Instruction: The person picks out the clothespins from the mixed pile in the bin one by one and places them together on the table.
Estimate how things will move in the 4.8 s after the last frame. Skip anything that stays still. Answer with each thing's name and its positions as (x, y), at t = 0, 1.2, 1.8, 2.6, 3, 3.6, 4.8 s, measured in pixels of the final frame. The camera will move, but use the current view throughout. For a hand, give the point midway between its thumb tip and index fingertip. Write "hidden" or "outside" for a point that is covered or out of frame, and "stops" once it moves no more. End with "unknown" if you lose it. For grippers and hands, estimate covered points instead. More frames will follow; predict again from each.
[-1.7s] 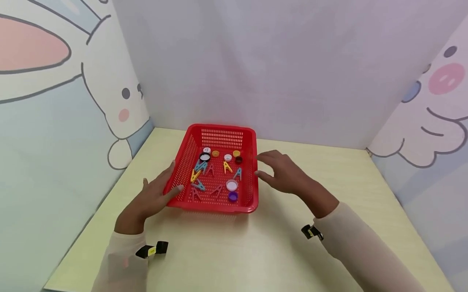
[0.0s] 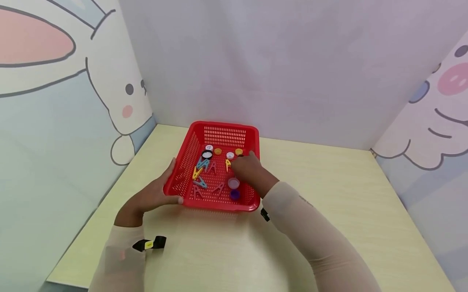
blue clothespin: hidden hidden hidden hidden (242, 150) (271, 142) (276, 160)
right hand: (236, 180) (231, 176) (228, 176) (233, 169) (243, 156) (272, 146) (276, 161)

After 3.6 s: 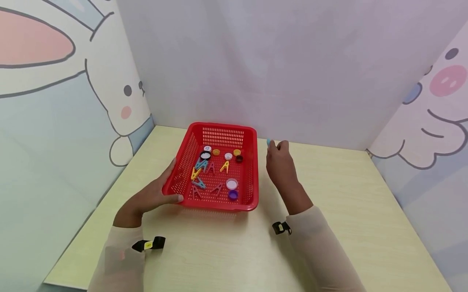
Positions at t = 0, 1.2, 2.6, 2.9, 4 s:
blue clothespin: (269, 143) (274, 160) (270, 169) stops
right hand: (270, 146) (274, 162) (266, 172) (266, 169) (268, 154)

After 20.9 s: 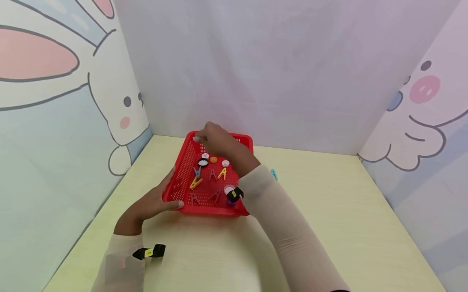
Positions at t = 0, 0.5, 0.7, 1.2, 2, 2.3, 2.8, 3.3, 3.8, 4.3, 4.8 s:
blue clothespin: (197, 139) (219, 128) (234, 130) (263, 137) (286, 159) (287, 165) (286, 171) (284, 173) stops
right hand: (193, 141) (214, 129) (229, 129) (262, 137) (287, 158) (287, 164) (283, 170) (282, 175) stops

